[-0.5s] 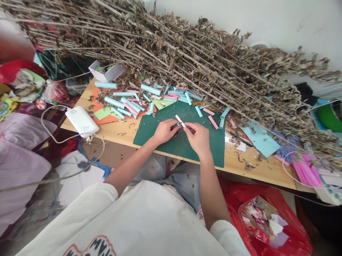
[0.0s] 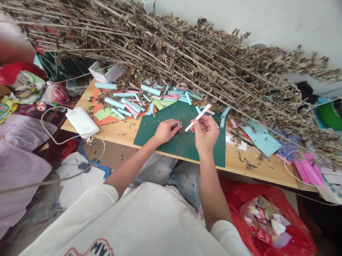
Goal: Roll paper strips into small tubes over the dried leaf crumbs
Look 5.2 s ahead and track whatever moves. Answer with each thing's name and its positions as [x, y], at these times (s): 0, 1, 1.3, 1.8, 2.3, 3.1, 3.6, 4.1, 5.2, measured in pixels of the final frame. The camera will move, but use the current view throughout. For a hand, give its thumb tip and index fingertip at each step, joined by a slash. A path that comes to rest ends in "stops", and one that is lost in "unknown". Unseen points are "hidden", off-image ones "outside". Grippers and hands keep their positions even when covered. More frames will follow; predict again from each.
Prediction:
white pen-like rod: [198, 118] [189, 122] [192, 120] [183, 135] [190, 133] [193, 131] [186, 117] [184, 119] [183, 117]
right hand: [194, 121]/[194, 119] [185, 125]/[183, 123] [188, 122]/[187, 122] [182, 136]/[181, 134] [188, 134]/[189, 131] [191, 131]/[190, 131] [181, 119]/[181, 121] [181, 121]/[179, 122] [185, 114]/[182, 119]

